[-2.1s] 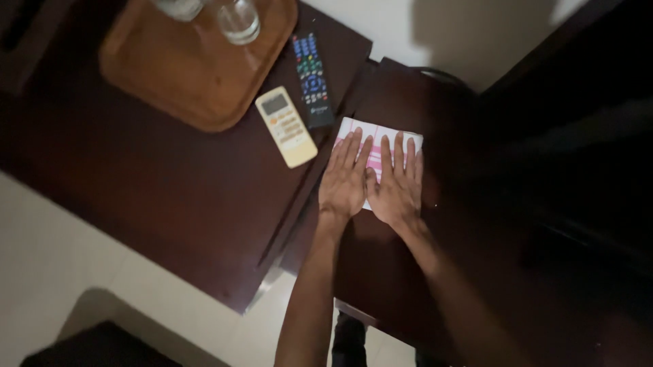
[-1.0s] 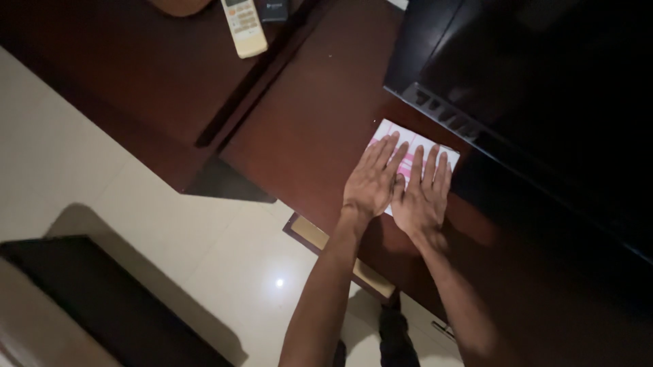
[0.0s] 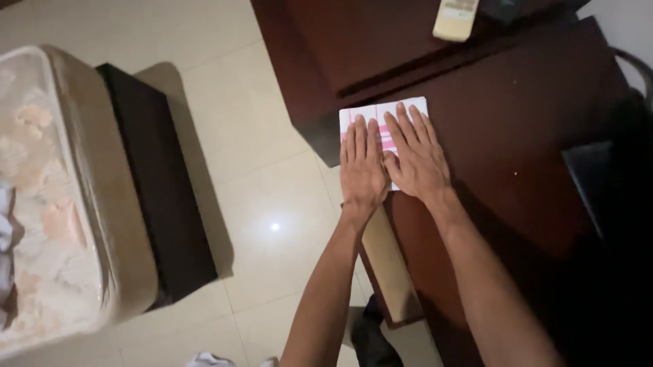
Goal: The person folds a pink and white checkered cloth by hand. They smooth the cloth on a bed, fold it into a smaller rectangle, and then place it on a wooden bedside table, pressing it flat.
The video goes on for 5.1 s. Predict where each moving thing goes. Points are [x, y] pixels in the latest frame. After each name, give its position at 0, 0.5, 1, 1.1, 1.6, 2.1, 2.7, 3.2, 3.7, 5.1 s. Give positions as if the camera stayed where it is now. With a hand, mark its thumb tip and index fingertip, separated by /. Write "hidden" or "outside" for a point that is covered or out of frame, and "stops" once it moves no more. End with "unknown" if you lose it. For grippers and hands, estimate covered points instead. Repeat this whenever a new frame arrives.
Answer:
folded pink and white cloth: [385, 146] [380, 159] [384, 144] [383, 138] [388, 138] [383, 146] [362, 132] [350, 120] [346, 133] [351, 137]
left hand: [385, 150]/[370, 119] [383, 167]/[370, 137] [386, 139]/[371, 110] [388, 132]/[372, 104] [389, 132]/[373, 105] [385, 146]/[368, 116] [365, 128]/[349, 100] [353, 122]/[343, 91] [351, 133]/[343, 100] [355, 141]/[336, 114]
right hand: [389, 153]/[389, 113] [389, 168]/[384, 131] [393, 142]/[388, 113] [394, 137]/[389, 106] [398, 137]/[396, 104] [393, 147]/[390, 113] [372, 130]/[370, 97] [357, 129]/[363, 95] [355, 135]/[361, 102] [361, 140]/[352, 109]

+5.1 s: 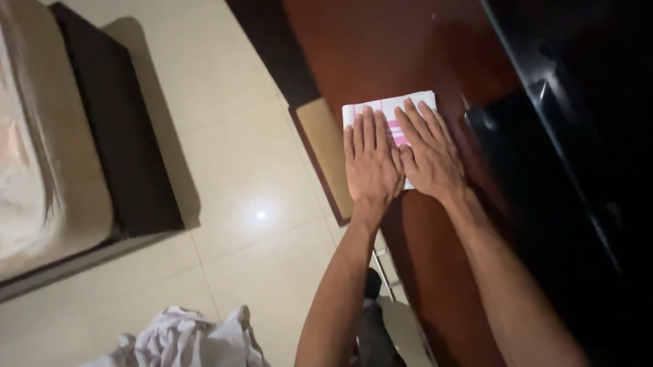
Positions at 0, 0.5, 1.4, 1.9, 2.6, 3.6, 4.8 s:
folded pink and white cloth: [392, 143] [390, 141] [389, 147] [389, 145] [387, 143] [392, 148] [395, 119]
left hand: [395, 147]/[375, 113] [392, 143]/[374, 111] [391, 150]/[372, 118] [392, 148]/[373, 116] [392, 145]/[365, 117] [395, 146]/[371, 118] [394, 116]/[369, 93]
right hand: [405, 147]/[399, 111] [403, 146]/[397, 108] [401, 151]/[395, 115] [402, 149]/[394, 114] [400, 144]/[387, 111] [405, 148]/[393, 114] [408, 114]/[390, 81]

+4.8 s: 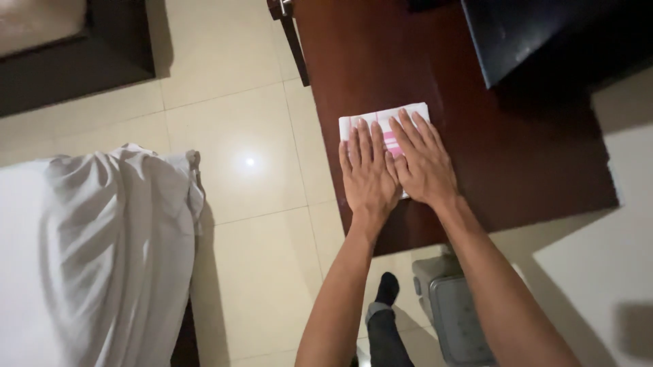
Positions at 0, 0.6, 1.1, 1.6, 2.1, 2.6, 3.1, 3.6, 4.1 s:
folded pink and white cloth: [388, 154] [373, 162] [375, 136] [373, 141] [369, 144] [374, 147] [373, 151] [377, 163] [377, 191]
left hand: [388, 151]/[372, 121] [378, 161]/[363, 129] [378, 136]/[368, 106] [376, 141]/[369, 113] [373, 141]/[365, 111] [375, 147]/[365, 116] [374, 152]/[361, 123] [376, 159]/[365, 130] [378, 184]/[365, 155]
right hand: [401, 154]/[395, 117] [385, 164]/[383, 133] [385, 137]/[386, 110] [382, 143]/[385, 113] [380, 145]/[383, 115] [383, 146]/[384, 115] [381, 152]/[379, 121] [384, 161]/[384, 132] [386, 189]/[387, 158]

